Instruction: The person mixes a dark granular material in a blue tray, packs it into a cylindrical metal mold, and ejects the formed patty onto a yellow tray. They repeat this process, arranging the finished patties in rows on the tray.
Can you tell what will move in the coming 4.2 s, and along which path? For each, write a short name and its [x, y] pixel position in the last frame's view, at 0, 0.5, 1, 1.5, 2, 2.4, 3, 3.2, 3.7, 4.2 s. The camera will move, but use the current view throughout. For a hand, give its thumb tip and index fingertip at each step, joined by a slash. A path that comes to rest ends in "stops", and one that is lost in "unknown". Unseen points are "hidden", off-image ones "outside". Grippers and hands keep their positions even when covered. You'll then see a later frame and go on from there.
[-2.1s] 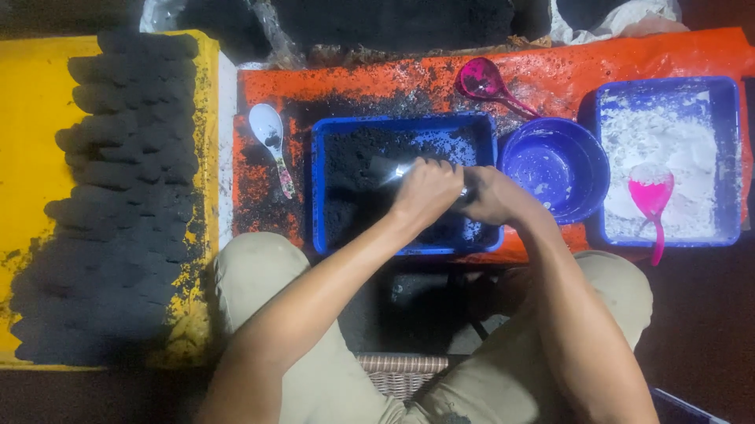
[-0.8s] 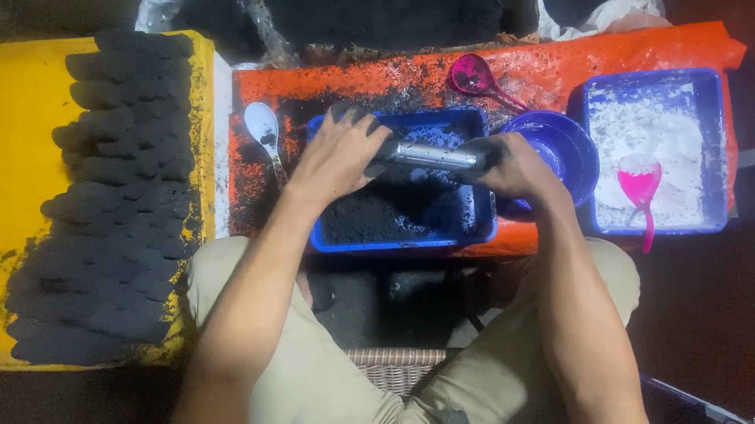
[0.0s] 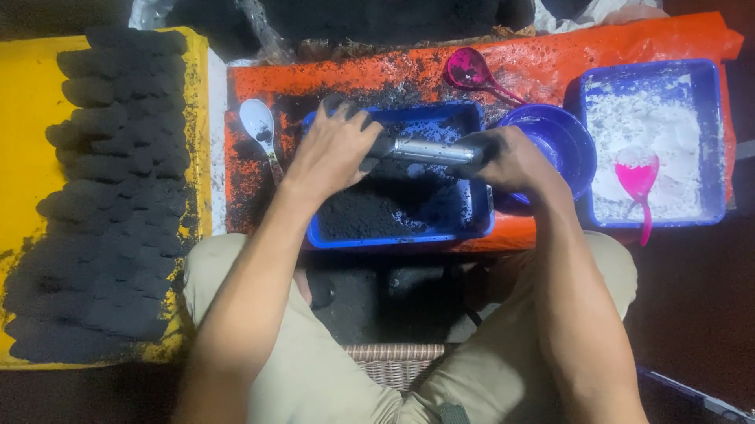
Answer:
cylindrical metal mold tube: [431, 152] [438, 156] [433, 179] [433, 199] [428, 205] [422, 201] stops
black plunger rod: [478, 153] [483, 155] [470, 174] [471, 194] [464, 200] [458, 195] stops
dark cylindrical briquette: [376, 145] [364, 140] [328, 134] [159, 157] [2, 144] [38, 164] [54, 173] [56, 173] stops
left hand: [357, 172]/[375, 131] [350, 164]/[365, 123] [325, 165]/[327, 116] [183, 187]/[152, 132] [16, 167]/outside [42, 190]/[13, 147] [53, 194]/[34, 158] [49, 198]/[36, 158] [48, 201]/[48, 160] [42, 185]/[39, 172]
right hand: [457, 170]/[454, 150] [459, 179]/[464, 160] [466, 207]/[468, 195] [469, 204]/[469, 209] [466, 212]/[469, 218] [462, 209]/[463, 215] [460, 208]/[460, 210] stops

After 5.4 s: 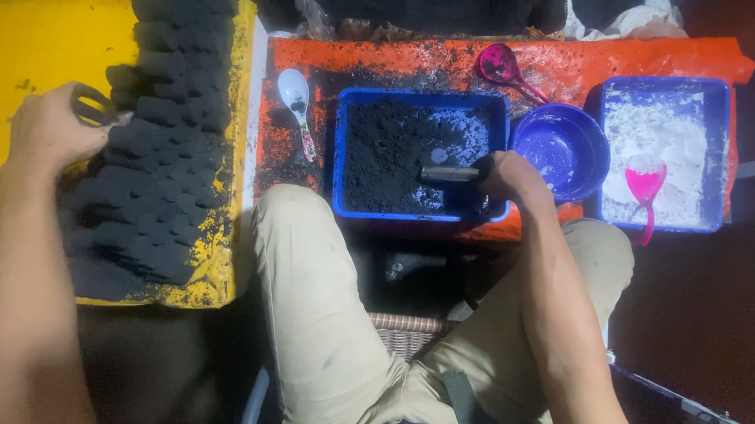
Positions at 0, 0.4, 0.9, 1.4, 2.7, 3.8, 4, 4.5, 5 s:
cylindrical metal mold tube: [451, 173] [453, 170] [457, 169] [456, 170] [453, 170] [450, 152] [449, 156] [462, 135] [417, 134]
black plunger rod: [485, 171] [487, 168] [491, 167] [490, 168] [488, 167] [488, 155] [485, 157] [494, 142] [486, 147]
dark cylindrical briquette: [111, 119] [104, 119] [101, 120] [114, 123] [113, 119] [128, 115] stops
left hand: [126, 118]/[93, 103] [128, 122]/[102, 108] [107, 138]/[110, 129] [120, 145]/[122, 119] [105, 136]/[89, 94] unknown
right hand: [487, 187]/[488, 181] [486, 180]/[486, 184] [488, 177]/[487, 182] [485, 176]/[489, 186] [483, 177]/[486, 185] [475, 181]/[479, 168] [473, 176]/[477, 165] [485, 165]/[484, 147] [493, 167]/[490, 154]

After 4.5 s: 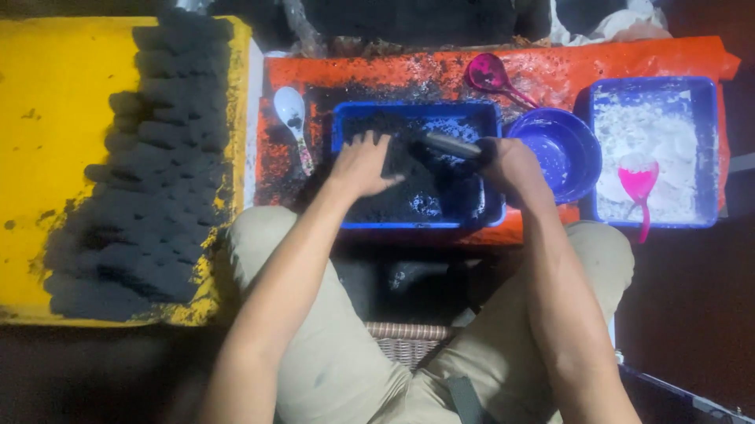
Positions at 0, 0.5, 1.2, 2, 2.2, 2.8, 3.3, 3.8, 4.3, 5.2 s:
cylindrical metal mold tube: [453, 146] [409, 148] [379, 126] [427, 119] [424, 117] [420, 122] [404, 152] [402, 148] [395, 137] [396, 154]
black plunger rod: [485, 152] [477, 155] [508, 133] [419, 179] [446, 152] [456, 142] [448, 136] [456, 134] stops
left hand: [392, 183]/[390, 138] [392, 163]/[402, 141] [370, 140]/[372, 138] [417, 131]/[425, 118] [424, 138]/[423, 103] [412, 143]/[417, 110] [402, 167]/[402, 163] [387, 154]/[397, 144] [382, 148]/[391, 141] [386, 172]/[396, 155]
right hand: [477, 174]/[475, 157] [483, 176]/[480, 164] [510, 153]/[518, 140] [423, 189]/[419, 173] [456, 163]/[452, 157] [470, 162]/[468, 153] [446, 166]/[430, 154] [421, 178]/[414, 166] [416, 173]/[419, 173] [442, 187]/[417, 156]

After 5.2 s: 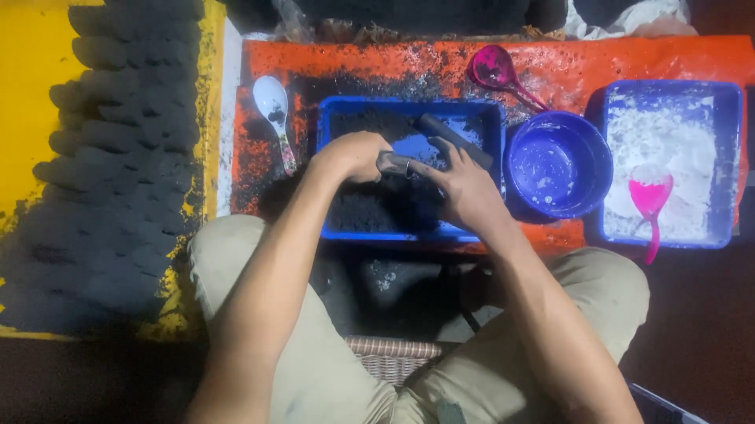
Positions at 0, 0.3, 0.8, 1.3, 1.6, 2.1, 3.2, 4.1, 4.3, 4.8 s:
cylindrical metal mold tube: [388, 163] [388, 164] [401, 153] [432, 161] [449, 171] [445, 171] [447, 173] [441, 167] stops
left hand: [376, 183]/[388, 164] [374, 173]/[392, 154] [384, 137]/[400, 146] [402, 174]/[413, 127] [418, 205]/[385, 144] [390, 193]/[387, 164] [440, 177]/[448, 137] [417, 178]/[402, 136] [423, 214]/[405, 148] [405, 183]/[404, 159]
right hand: [438, 205]/[412, 168] [408, 206]/[398, 195] [438, 160]/[425, 169] [400, 165]/[417, 145] [437, 187]/[448, 160] [437, 188]/[445, 162] [430, 180]/[439, 162] stops

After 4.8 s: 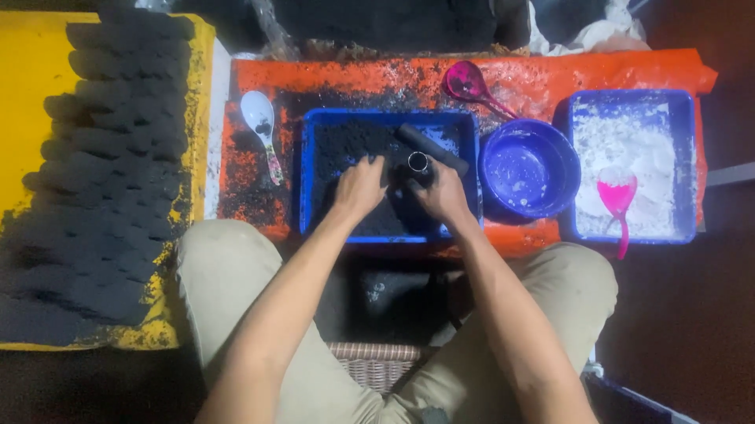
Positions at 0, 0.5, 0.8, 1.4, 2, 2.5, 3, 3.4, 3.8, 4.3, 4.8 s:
cylindrical metal mold tube: [419, 166] [423, 170] [420, 168] [418, 169] [440, 164] [418, 171] [417, 170] [420, 168] [416, 169] [405, 178] [409, 176]
black plunger rod: [434, 148] [434, 148] [434, 148] [434, 148] [434, 148] [434, 148] [434, 148] [434, 151] [453, 146] [437, 158] [427, 159]
left hand: [386, 185]/[385, 162] [413, 170]/[412, 140] [411, 172]/[414, 144] [402, 179]/[423, 141] [409, 197]/[414, 164] [370, 182]/[370, 167] [408, 192]/[406, 147] [417, 183]/[419, 157] [410, 185]/[416, 156] [408, 197]/[417, 163] [420, 183]/[423, 161]
right hand: [407, 182]/[414, 162] [406, 177]/[410, 169] [405, 177]/[411, 173] [403, 177]/[411, 171] [428, 179]/[435, 172] [406, 186]/[412, 177] [421, 188]/[424, 176] [460, 168]/[458, 152] [459, 164]/[470, 143] [466, 165]/[471, 141] [453, 164]/[443, 145]

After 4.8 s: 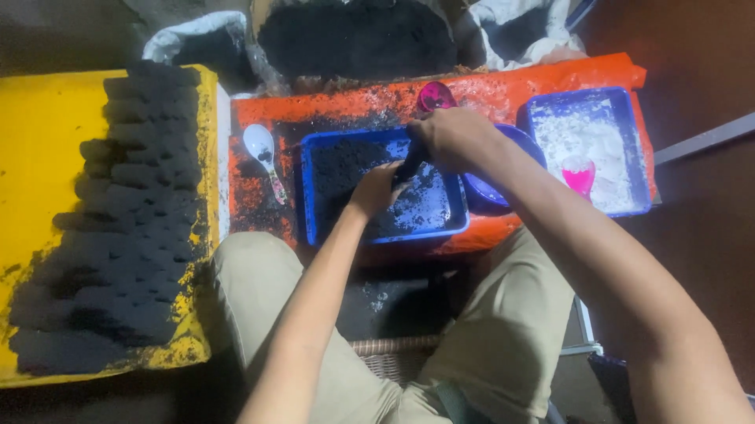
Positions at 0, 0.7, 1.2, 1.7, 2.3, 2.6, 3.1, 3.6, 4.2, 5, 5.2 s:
black plunger rod: [413, 158] [401, 166] [404, 165] [407, 172] [409, 169] [418, 168] [419, 165] [419, 157] [421, 157] [419, 157] [414, 160]
left hand: [409, 184]/[409, 165] [405, 194]/[406, 170] [416, 189]/[410, 173] [414, 190]/[415, 175] [414, 186]/[413, 174] [422, 188]/[414, 171] [421, 184]/[415, 186] [411, 185]/[410, 177] stops
right hand: [435, 158]/[425, 144] [416, 160]/[414, 145] [415, 166]/[418, 151] [419, 154]/[425, 143] [414, 140]/[424, 145] [422, 152]/[416, 143] [412, 147]/[419, 154] [423, 150]/[416, 138] [419, 146]/[420, 151] [420, 150]/[409, 140] [419, 149]/[418, 142]

